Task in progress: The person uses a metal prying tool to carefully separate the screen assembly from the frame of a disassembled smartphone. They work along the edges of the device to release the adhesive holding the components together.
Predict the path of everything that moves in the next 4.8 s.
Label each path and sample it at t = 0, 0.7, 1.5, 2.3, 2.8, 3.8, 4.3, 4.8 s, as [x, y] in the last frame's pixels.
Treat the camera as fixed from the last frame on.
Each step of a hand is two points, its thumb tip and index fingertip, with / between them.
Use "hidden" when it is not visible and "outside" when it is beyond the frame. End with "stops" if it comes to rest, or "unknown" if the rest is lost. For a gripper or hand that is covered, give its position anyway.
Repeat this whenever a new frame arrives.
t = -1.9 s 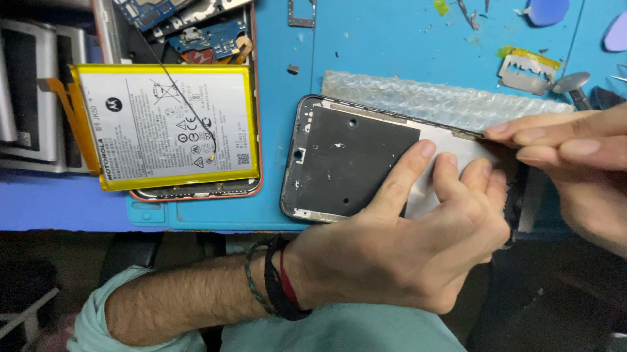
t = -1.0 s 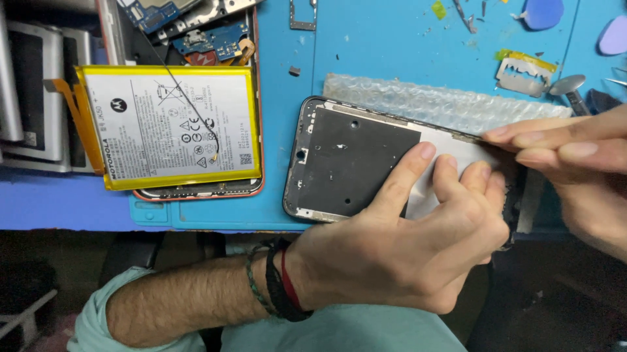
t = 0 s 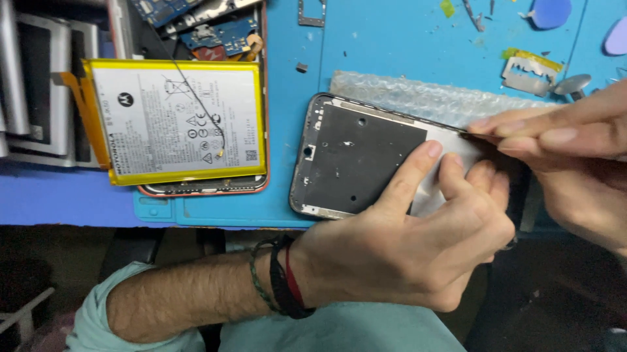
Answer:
metal prying tool: [496, 140] [519, 150] [518, 154] [504, 149] [493, 142] [494, 143] [561, 72] [626, 139]
left hand: [474, 217]/[493, 171] [475, 212]/[494, 171] [475, 207]/[492, 171] [472, 220]/[493, 170] [475, 223]/[494, 169] [474, 224]/[494, 173] [507, 248]/[506, 184] [509, 251]/[493, 190]
right hand: [518, 136]/[504, 143] [534, 147]/[544, 162] [540, 147]/[534, 159] [523, 136]/[515, 148] [523, 134]/[514, 152] [506, 133]/[492, 139] [585, 72]/[608, 74] [544, 96]/[544, 114]

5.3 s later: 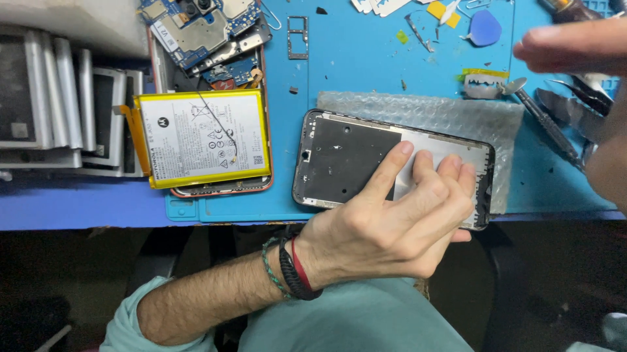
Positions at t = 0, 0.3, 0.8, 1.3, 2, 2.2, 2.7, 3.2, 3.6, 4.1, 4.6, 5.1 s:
metal prying tool: [566, 119] [574, 117] [485, 133] [523, 64] [523, 163] [572, 179] [575, 187] [563, 171] [574, 178] [537, 154] [499, 131] [554, 69]
metal rod tool with disc head: [537, 113] [537, 113] [537, 113] [537, 113] [537, 113] [537, 113] [537, 113] [537, 113] [537, 113] [565, 106] [534, 108] [534, 108]
left hand: [476, 225]/[463, 170] [480, 224]/[468, 169] [479, 223]/[468, 175] [482, 225]/[466, 175] [491, 231]/[467, 169] [489, 224]/[466, 169] [487, 222]/[463, 168] [483, 214]/[464, 168] [483, 215]/[465, 168] [461, 201]/[465, 171] [473, 208]/[465, 171] [463, 199]/[460, 172]
right hand: [601, 137]/[539, 53] [535, 137]/[524, 139] [472, 130]/[477, 132] [490, 87]/[499, 77] [607, 173]/[544, 165] [587, 186]/[553, 172] [572, 193]/[591, 190] [591, 187]/[569, 171] [525, 162]/[513, 164] [624, 168]/[582, 157] [471, 134]/[476, 127] [501, 99]/[520, 106]

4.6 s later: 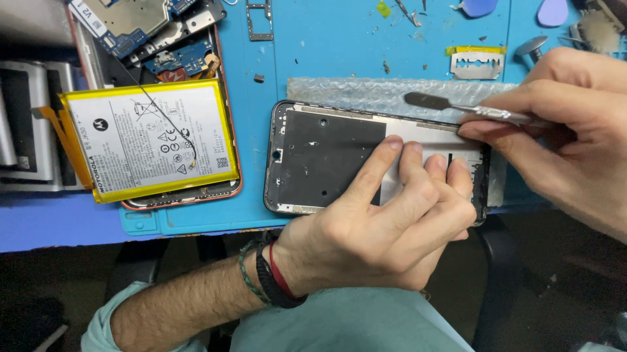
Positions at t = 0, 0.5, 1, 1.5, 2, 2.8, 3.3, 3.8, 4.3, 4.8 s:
metal prying tool: [495, 113] [558, 39] [572, 111] [583, 168] [539, 172] [459, 142] [480, 136] [441, 124] [442, 127] [468, 124]
left hand: [466, 208]/[457, 164] [454, 196]/[451, 165] [478, 225]/[457, 166] [488, 217]/[466, 155] [453, 183]/[461, 159] [449, 177]/[452, 157] [441, 172]/[451, 155] [427, 207]/[430, 174] [420, 221]/[429, 172] [419, 217]/[428, 168]
right hand: [463, 118]/[470, 110] [497, 76]/[518, 84] [612, 135]/[547, 86] [546, 151]/[568, 157] [519, 156]/[512, 151] [505, 175]/[477, 147] [507, 153]/[479, 135] [485, 157]/[458, 127] [477, 153]/[455, 125] [491, 152]/[467, 122]

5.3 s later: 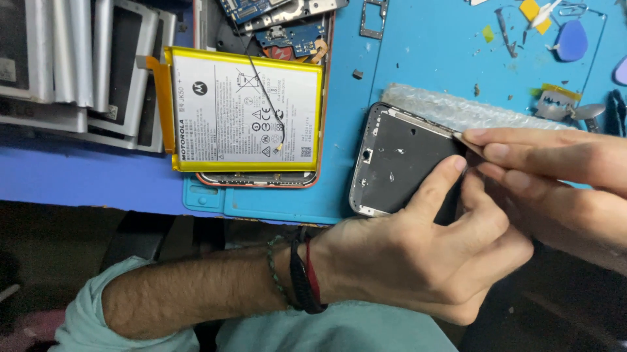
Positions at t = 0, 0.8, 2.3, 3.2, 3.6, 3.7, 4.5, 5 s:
metal prying tool: [476, 150] [457, 136] [448, 133] [436, 124] [542, 158] [554, 169] [588, 177] [581, 169]
black and silver phone frame: [451, 180] [450, 179] [447, 179] [448, 181] [458, 181] [467, 184] [480, 192] [471, 188]
left hand: [492, 247]/[499, 208] [491, 247]/[497, 207] [486, 247]/[496, 209] [486, 248]/[494, 218] [503, 244]/[518, 201] [510, 260]/[529, 210] [544, 255]/[536, 218] [525, 251]/[525, 212]
right hand: [522, 196]/[496, 158] [503, 182]/[476, 148] [494, 182]/[474, 148] [494, 173]/[465, 140] [542, 167]/[566, 170] [541, 168]/[555, 170] [534, 164]/[518, 169] [523, 146]/[509, 160]

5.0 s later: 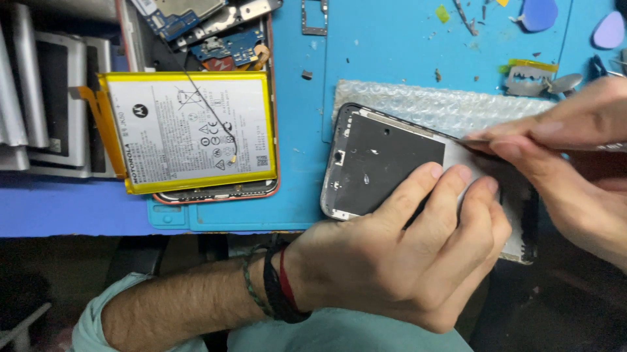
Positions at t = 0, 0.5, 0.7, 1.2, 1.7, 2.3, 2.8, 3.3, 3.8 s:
metal prying tool: [558, 147] [530, 130] [539, 144] [530, 142] [499, 105] [477, 96] [519, 130] [461, 145] [470, 143]
black and silver phone frame: [431, 181] [424, 179] [427, 184] [423, 178] [416, 181] [415, 181] [420, 182] [424, 179] [425, 178]
left hand: [485, 243]/[489, 201] [481, 248]/[483, 197] [480, 248]/[479, 200] [471, 250]/[476, 196] [471, 246]/[460, 206] [455, 241]/[457, 216] [471, 248]/[472, 196] [468, 246]/[473, 202] [465, 247]/[474, 204]
right hand: [497, 128]/[486, 143] [478, 114]/[478, 134] [484, 125]/[472, 138] [481, 121]/[486, 132] [436, 93]/[434, 115] [411, 85]/[439, 98] [510, 121]/[488, 132] [496, 166]/[478, 151] [503, 172]/[474, 139]

